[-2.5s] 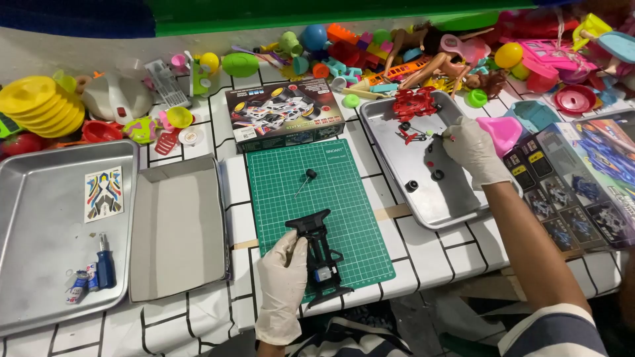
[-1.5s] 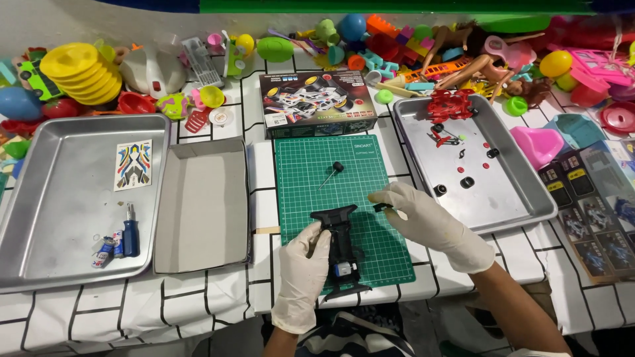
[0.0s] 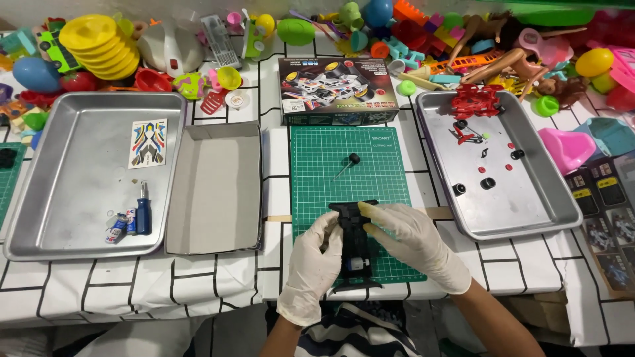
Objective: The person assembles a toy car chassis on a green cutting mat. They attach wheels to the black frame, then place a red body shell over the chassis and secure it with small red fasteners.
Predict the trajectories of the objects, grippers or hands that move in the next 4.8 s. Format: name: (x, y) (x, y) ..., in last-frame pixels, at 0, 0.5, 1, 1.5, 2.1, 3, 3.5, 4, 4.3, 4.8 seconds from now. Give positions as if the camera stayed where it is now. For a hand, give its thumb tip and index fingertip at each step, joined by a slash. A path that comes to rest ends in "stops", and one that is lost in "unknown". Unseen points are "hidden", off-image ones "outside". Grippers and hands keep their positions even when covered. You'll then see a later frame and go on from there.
black wheel with metal axle: (354, 159) (354, 159) (354, 159) (354, 159) (354, 159) (354, 159) (354, 159) (359, 160) (395, 172) (393, 206)
left hand: (340, 230)/(339, 212) (340, 226)/(340, 223) (344, 227)/(342, 220) (343, 227)/(340, 218) (343, 227)/(345, 227) (340, 230)/(332, 215) (339, 230)/(331, 214) (337, 231)/(330, 212) stops
right hand: (367, 220)/(364, 204) (376, 219)/(383, 203) (366, 224)/(362, 226) (367, 225)/(368, 226) (365, 225)/(375, 232) (465, 167)/(460, 158) (441, 148)/(438, 140) (361, 166)/(348, 154) (392, 180)/(384, 163) (397, 219)/(386, 197)

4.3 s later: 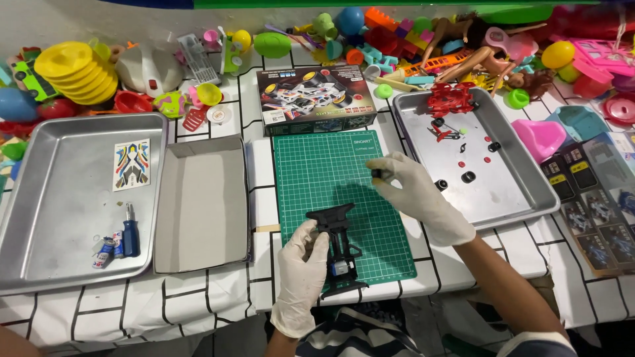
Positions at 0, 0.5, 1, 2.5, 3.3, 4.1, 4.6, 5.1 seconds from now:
black wheel with metal axle: (377, 174) (378, 207) (378, 210) (365, 226) (356, 212) stops
black toy wheel: (440, 184) (440, 184) (440, 184) (440, 184) (440, 184) (445, 183) (407, 188) (333, 228)
left hand: (324, 236)/(317, 221) (321, 235)/(314, 221) (324, 236)/(317, 221) (337, 240)/(333, 236) (332, 224)/(319, 216) (329, 240)/(321, 222) (330, 238)/(321, 220) (333, 239)/(332, 216)
right hand: (375, 182)/(366, 166) (383, 219)/(371, 199) (382, 220)/(370, 202) (366, 234)/(369, 221) (362, 225)/(357, 206) (452, 188)/(441, 176) (408, 196)/(403, 178) (339, 231)/(332, 221)

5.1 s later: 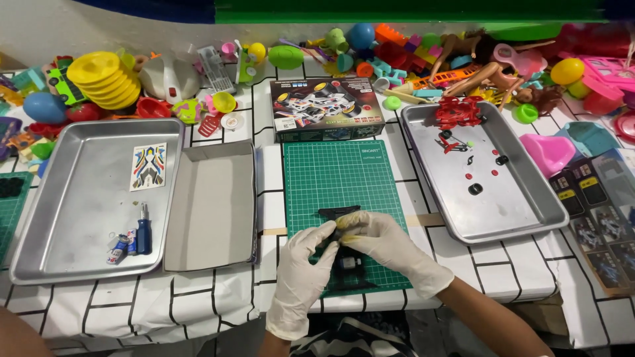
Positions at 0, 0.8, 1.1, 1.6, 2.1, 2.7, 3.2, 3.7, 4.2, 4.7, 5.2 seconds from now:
black toy wheel: (335, 235) (317, 228) (320, 226) (321, 224) (324, 222) (325, 223) (323, 225) (323, 226) (323, 226) (325, 227) hidden
left hand: (336, 246)/(335, 223) (324, 233)/(319, 223) (324, 232)/(320, 224) (327, 230)/(319, 221) (326, 230)/(318, 221) (329, 232)/(321, 223) (320, 235)/(318, 217) (319, 238)/(323, 221) (311, 238)/(317, 215) (323, 233)/(323, 221) (322, 233)/(324, 230)
right hand: (342, 239)/(335, 228) (362, 230)/(361, 216) (364, 231)/(364, 220) (365, 231)/(364, 219) (364, 230)/(366, 219) (365, 231)/(365, 218) (364, 232)/(362, 220) (364, 232)/(360, 216) (366, 228)/(362, 210) (364, 228)/(359, 214) (359, 228)/(357, 219)

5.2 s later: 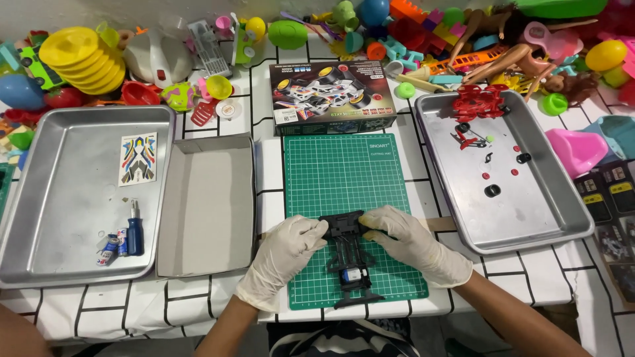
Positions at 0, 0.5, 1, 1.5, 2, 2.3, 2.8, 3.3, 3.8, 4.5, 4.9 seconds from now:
black toy wheel: (492, 190) (492, 190) (492, 190) (492, 190) (492, 190) (493, 190) (497, 180) hidden hidden (469, 176) (352, 232)
black toy wheel: (523, 158) (523, 158) (523, 158) (523, 158) (523, 158) (523, 158) (523, 158) (514, 156) (515, 152) (479, 174) (363, 229)
left hand: (322, 237)/(325, 233) (330, 245)/(323, 231) (329, 247)/(328, 218) (334, 242)/(328, 218) (331, 245)/(331, 219) (324, 251)/(322, 213) (322, 273)/(312, 225) (319, 269)/(312, 226) (317, 267)/(310, 227) (319, 266)/(313, 241) (361, 254)/(347, 228)
right hand: (363, 231)/(362, 221) (362, 231)/(361, 219) (366, 231)/(363, 217) (366, 230)/(364, 215) (434, 203)/(432, 189) (492, 193)/(500, 178) (502, 190)/(503, 168) (514, 163)/(520, 157) (527, 159)/(516, 145) (472, 184)/(471, 167) (359, 238)/(352, 228)

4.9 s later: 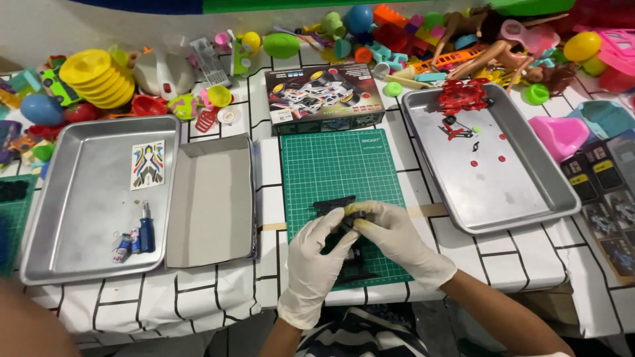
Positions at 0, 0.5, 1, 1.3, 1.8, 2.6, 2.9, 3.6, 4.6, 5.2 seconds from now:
black toy wheel: (349, 220) (349, 228) (352, 232) (353, 237) (359, 225) hidden hidden (346, 237) (349, 243) (417, 198)
left hand: (356, 234)/(342, 211) (349, 241)/(342, 222) (352, 242)/(347, 223) (355, 247)/(348, 226) (344, 245)/(326, 206) (354, 252)/(340, 218) (356, 249)/(342, 219) (349, 248)/(344, 229) (349, 250)/(344, 238) (345, 246)/(321, 208)
right hand: (355, 222)/(348, 213) (356, 234)/(352, 216) (360, 238)/(358, 223) (360, 242)/(359, 231) (359, 235)/(360, 208) (349, 239)/(347, 230) (346, 241)/(348, 233) (350, 240)/(347, 225) (355, 247)/(356, 236) (349, 243)/(346, 230)

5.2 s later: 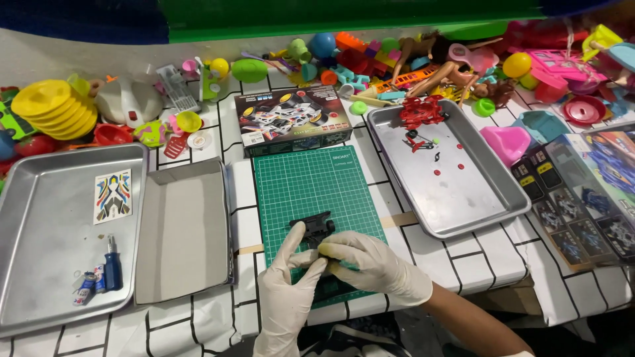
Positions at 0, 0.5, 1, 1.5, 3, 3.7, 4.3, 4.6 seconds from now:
black toy wheel: (388, 209) (424, 180) (428, 185) (428, 185) (428, 185) (428, 185) (428, 185) hidden
black toy wheel: (412, 134) (412, 134) (412, 134) (412, 134) (410, 127) (409, 130) (416, 124) (373, 186)
left hand: (323, 263)/(298, 226) (289, 267)/(272, 237) (293, 266)/(286, 248) (292, 268)/(286, 247) (294, 267)/(289, 246) (296, 267)/(289, 246) (295, 267)/(289, 245) (301, 266)/(295, 248)
right hand: (326, 259)/(323, 246) (427, 186)/(417, 173) (452, 125)/(444, 126) (450, 124)/(445, 124) (411, 131)/(408, 126) (414, 132)/(408, 130) (419, 128)/(415, 112) (379, 193)/(377, 169)

